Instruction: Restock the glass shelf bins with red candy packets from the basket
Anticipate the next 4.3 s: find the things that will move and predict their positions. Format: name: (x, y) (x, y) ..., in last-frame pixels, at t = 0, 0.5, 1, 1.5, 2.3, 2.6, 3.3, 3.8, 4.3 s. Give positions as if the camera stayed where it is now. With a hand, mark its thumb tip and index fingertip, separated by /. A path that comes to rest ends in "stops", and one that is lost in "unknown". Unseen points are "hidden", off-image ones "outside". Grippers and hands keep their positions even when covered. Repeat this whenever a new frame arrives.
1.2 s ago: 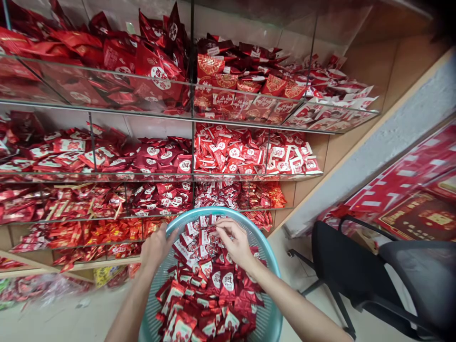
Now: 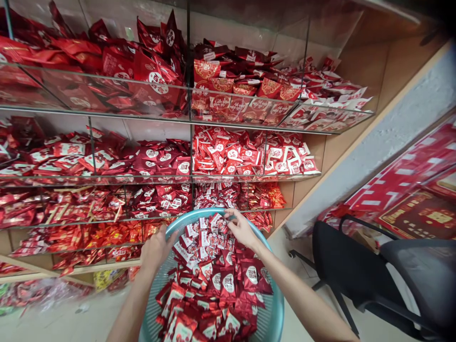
left hand: (175, 232)/(167, 231) (175, 232)/(167, 230) (174, 230)/(167, 228) (186, 251)/(186, 232) (184, 255)/(182, 245) (182, 256)/(181, 247) (189, 251)/(183, 243) (193, 249)/(184, 236) (192, 249)/(184, 235)
right hand: (231, 224)/(225, 213) (226, 222)/(219, 212) (202, 238)/(185, 239) (200, 232)/(185, 229) (204, 251)/(204, 243) (201, 245)/(201, 245) (202, 245)/(203, 244) (203, 247)/(201, 241) (204, 237)/(205, 227)

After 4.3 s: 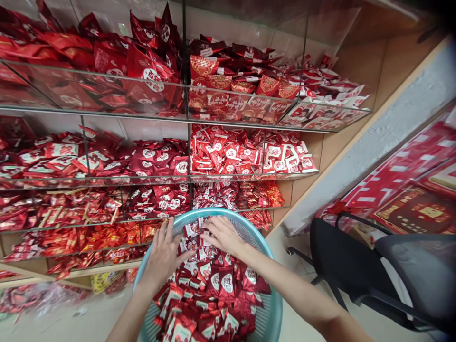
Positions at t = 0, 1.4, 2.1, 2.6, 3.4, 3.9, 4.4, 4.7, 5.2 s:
small red and white candy packet: hidden (210, 206) (192, 231) stops
small red and white candy packet: hidden hidden hidden hidden hidden hidden (219, 190) (212, 199) (207, 215)
left hand: (191, 249)/(183, 236) (185, 240)/(183, 237) (187, 249)/(184, 235) (186, 253)/(183, 242) (192, 247)/(183, 238) (191, 246)/(183, 236) (191, 246)/(183, 235) (191, 245)/(183, 233) (190, 242)/(184, 227)
right hand: (204, 237)/(204, 227) (219, 200)/(221, 202) (195, 230)/(198, 231) (206, 224)/(208, 226) (217, 198)/(217, 197) (209, 190)/(208, 193) (219, 191)/(218, 193) (221, 198)/(219, 201) (214, 208)/(216, 212)

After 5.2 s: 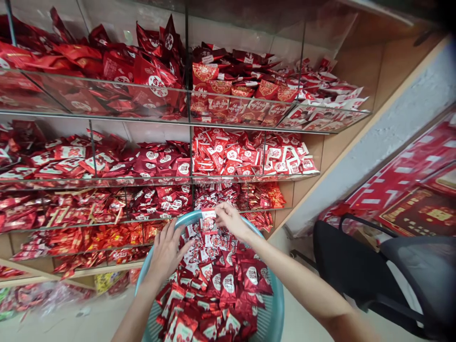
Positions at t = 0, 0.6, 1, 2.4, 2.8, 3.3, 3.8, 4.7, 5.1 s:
small red and white candy packet: (209, 216) (210, 238) (204, 242) (207, 238) (207, 238) (207, 238) (207, 238) hidden hidden
small red and white candy packet: hidden hidden hidden hidden hidden (228, 192) (222, 198) (197, 243) (193, 242)
left hand: (191, 242)/(186, 227) (190, 242)/(185, 225) (190, 242)/(183, 222) (189, 242)/(183, 223) (188, 243)/(183, 223) (188, 243)/(183, 223) (189, 242)/(184, 223) (184, 237)/(185, 242) (185, 237)/(186, 238)
right hand: (215, 209)/(217, 213) (208, 253)/(208, 243) (208, 249)/(198, 231) (229, 197)/(229, 193) (225, 197)/(225, 190) (229, 193)/(226, 192) (232, 192)/(232, 195) (204, 241)/(206, 244) (230, 234)/(233, 237)

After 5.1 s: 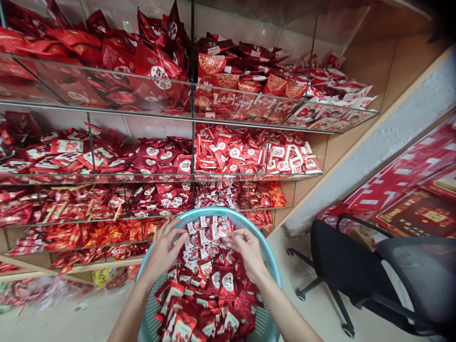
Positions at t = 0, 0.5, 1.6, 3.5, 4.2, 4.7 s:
small red and white candy packet: hidden hidden hidden hidden (211, 205) (211, 221)
right hand: (231, 233)/(233, 236) (243, 238)/(250, 243) (240, 238)/(242, 247) (214, 183)/(214, 186) (219, 200)/(219, 202) (207, 210)/(209, 214)

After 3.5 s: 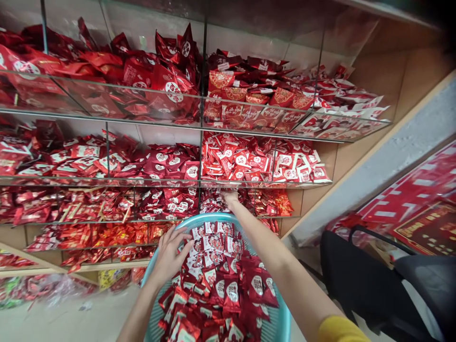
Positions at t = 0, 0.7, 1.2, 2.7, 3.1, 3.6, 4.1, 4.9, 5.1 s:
small red and white candy packet: hidden (217, 211) (217, 228) (207, 233) (207, 231) hidden hidden hidden hidden
small red and white candy packet: hidden hidden hidden hidden hidden hidden (212, 203) (225, 225) (225, 226)
right hand: (220, 189)/(220, 192) (225, 207)/(225, 208) (213, 216)/(214, 220) (199, 237)/(202, 227) (201, 236)/(204, 222) (207, 197)/(210, 203) (213, 197)/(214, 198) (236, 223)/(239, 228) (235, 224)/(239, 230)

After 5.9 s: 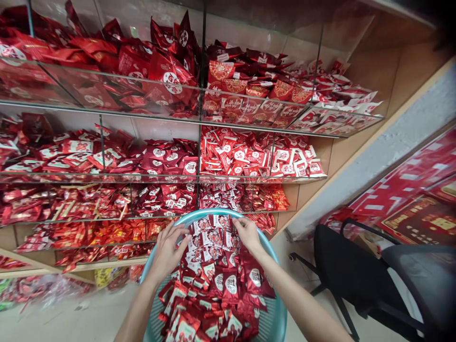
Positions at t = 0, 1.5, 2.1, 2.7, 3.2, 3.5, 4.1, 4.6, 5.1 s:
small red and white candy packet: hidden (211, 220) (203, 235) (201, 237) (197, 237) (193, 253) (203, 246) (198, 242) (197, 243)
left hand: (189, 238)/(190, 235) (183, 230)/(185, 234) (193, 247)/(191, 240) (193, 248)/(189, 244) (190, 244)/(186, 246) (188, 242)/(187, 245) (190, 242)/(190, 238) (193, 250)/(192, 228) (194, 253)/(192, 238)
right hand: (235, 218)/(235, 226) (223, 216)/(219, 220) (215, 241)/(208, 239) (215, 249)/(206, 246) (208, 246)/(208, 232) (191, 269)/(200, 238) (209, 236)/(216, 237) (199, 241)/(206, 233) (213, 241)/(219, 230)

